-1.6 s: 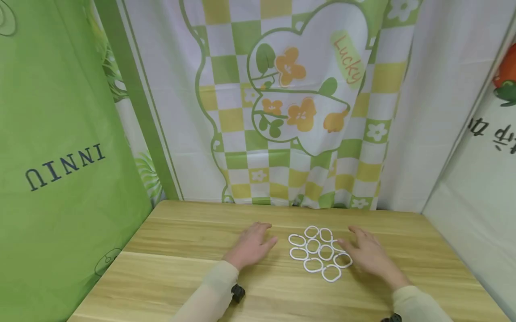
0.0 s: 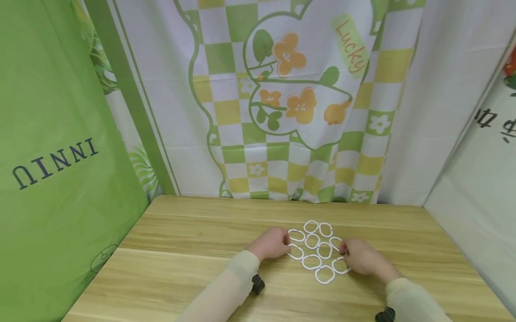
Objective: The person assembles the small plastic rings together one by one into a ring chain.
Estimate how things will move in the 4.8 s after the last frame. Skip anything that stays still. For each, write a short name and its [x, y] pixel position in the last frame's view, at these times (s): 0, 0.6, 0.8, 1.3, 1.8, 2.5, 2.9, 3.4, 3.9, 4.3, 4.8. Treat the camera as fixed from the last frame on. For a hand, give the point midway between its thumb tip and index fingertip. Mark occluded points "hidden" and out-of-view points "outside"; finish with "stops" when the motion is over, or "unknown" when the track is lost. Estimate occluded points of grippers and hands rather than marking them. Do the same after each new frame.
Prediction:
white plastic ring: [295, 251] [287, 261] [287, 258] [285, 254] [288, 253] [292, 255] [293, 255] [294, 257] [306, 258] [302, 255] [297, 247]
white plastic ring: [342, 265] [338, 260] [335, 258] [318, 256] [309, 258] [304, 260] [304, 260] [302, 260] [301, 249] [297, 245] [293, 241]
right hand: [346, 254] [341, 251] [337, 248] [320, 244] [312, 247] [307, 250] [306, 250] [305, 249] [309, 241] [307, 242] [319, 239]

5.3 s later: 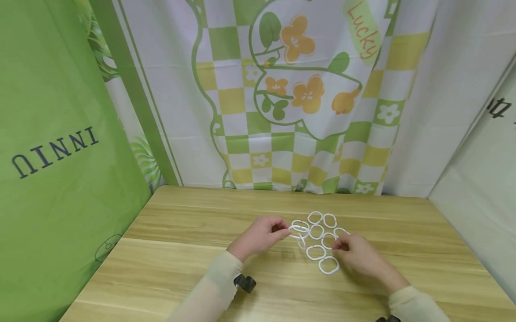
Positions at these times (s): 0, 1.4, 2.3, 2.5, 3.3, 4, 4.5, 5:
white plastic ring: [302, 241] [299, 247] [303, 255] [303, 254] [304, 255] [308, 257] [297, 255] [294, 251]
white plastic ring: [298, 232] [298, 235] [302, 244] [303, 244] [304, 245] [307, 251] [298, 244] [293, 239]
white plastic ring: [329, 265] [326, 263] [315, 249] [314, 250] [313, 251] [308, 240] [301, 235] [297, 231]
left hand: [293, 232] [293, 233] [298, 239] [299, 240] [300, 240] [302, 242] [296, 234] [292, 230]
right hand: [335, 250] [329, 251] [320, 238] [319, 239] [318, 240] [316, 233] [313, 236] [317, 245]

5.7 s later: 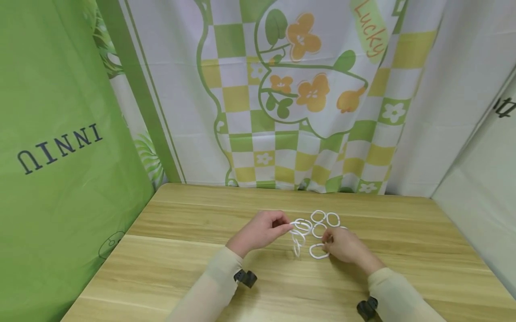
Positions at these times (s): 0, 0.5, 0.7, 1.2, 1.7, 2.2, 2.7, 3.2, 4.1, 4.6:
white plastic ring: [297, 248] [299, 250] [299, 250] [296, 249] [306, 273] [305, 272] [305, 267] stops
white plastic ring: [298, 237] [299, 238] [299, 239] [297, 240] [305, 258] [305, 257] [304, 260] [301, 258] stops
white plastic ring: [302, 228] [302, 229] [302, 230] [301, 234] [303, 243] [305, 245] [306, 252] [302, 246] stops
white plastic ring: [319, 250] [322, 258] [321, 251] [317, 245] [311, 247] [311, 245] [311, 239] [306, 235] stops
left hand: [295, 228] [296, 229] [295, 228] [296, 230] [302, 235] [301, 238] [305, 241] [301, 237] [298, 234] [298, 233]
right hand: [326, 243] [327, 249] [328, 242] [322, 234] [316, 237] [317, 234] [317, 230] [327, 227] [335, 233] [337, 240]

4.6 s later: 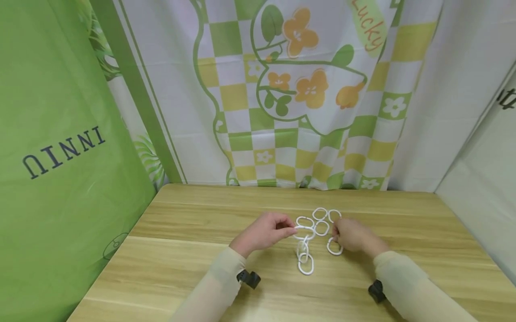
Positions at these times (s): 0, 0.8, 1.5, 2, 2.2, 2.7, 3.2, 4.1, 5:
white plastic ring: [306, 264] [305, 264] [304, 266] [305, 266] [307, 267] [306, 274] stops
white plastic ring: [303, 253] [304, 255] [305, 259] [306, 259] [310, 261] [303, 265] stops
white plastic ring: [305, 245] [306, 248] [308, 254] [308, 255] [314, 257] [302, 256] stops
white plastic ring: [305, 233] [305, 236] [308, 244] [310, 248] [313, 250] [302, 245] stops
white plastic ring: [335, 246] [323, 237] [316, 245] [316, 236] [314, 236] [307, 233] stops
white plastic ring: hidden hidden hidden hidden hidden hidden hidden [350, 231] [352, 243]
left hand: [299, 231] [300, 233] [306, 239] [304, 242] [304, 241] [302, 236] stops
right hand: [338, 237] [326, 229] [320, 235] [321, 226] [320, 227] [317, 229] [329, 222] [359, 228] [357, 234]

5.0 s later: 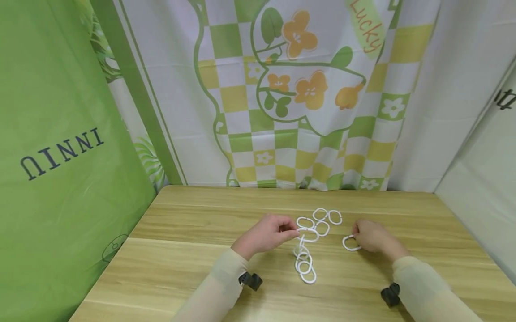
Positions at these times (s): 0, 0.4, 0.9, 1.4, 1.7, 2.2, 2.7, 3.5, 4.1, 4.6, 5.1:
white plastic ring: [302, 243] [301, 245] [301, 247] [301, 250] [303, 253] [302, 254] [301, 254] [301, 257] [305, 256] stops
white plastic ring: [308, 235] [308, 235] [306, 237] [306, 241] [307, 245] [307, 246] [307, 248] [308, 251] [310, 251] [305, 243] [303, 242]
white plastic ring: [352, 242] [350, 243] [339, 244] [325, 245] [320, 250] [317, 250] [318, 254] [319, 252] [315, 238] [310, 234] [309, 232]
left hand: [301, 234] [301, 233] [300, 234] [300, 237] [304, 240] [306, 241] [307, 242] [307, 247] [308, 240] [303, 234] [302, 233]
right hand: [357, 234] [355, 234] [343, 235] [329, 235] [324, 240] [321, 240] [321, 244] [322, 242] [322, 230] [332, 220] [347, 211]

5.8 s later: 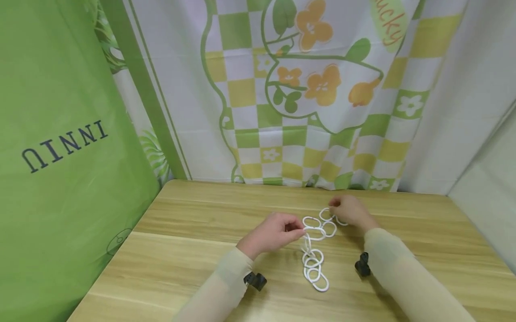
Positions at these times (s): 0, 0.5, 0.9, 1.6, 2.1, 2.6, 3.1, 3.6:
white plastic ring: [327, 214] [322, 219] [321, 218] [326, 216] [330, 214] [332, 223] [333, 227] [328, 233]
right hand: [332, 207] [327, 215] [328, 216] [331, 217] [337, 214] [339, 216] [336, 217] [330, 222]

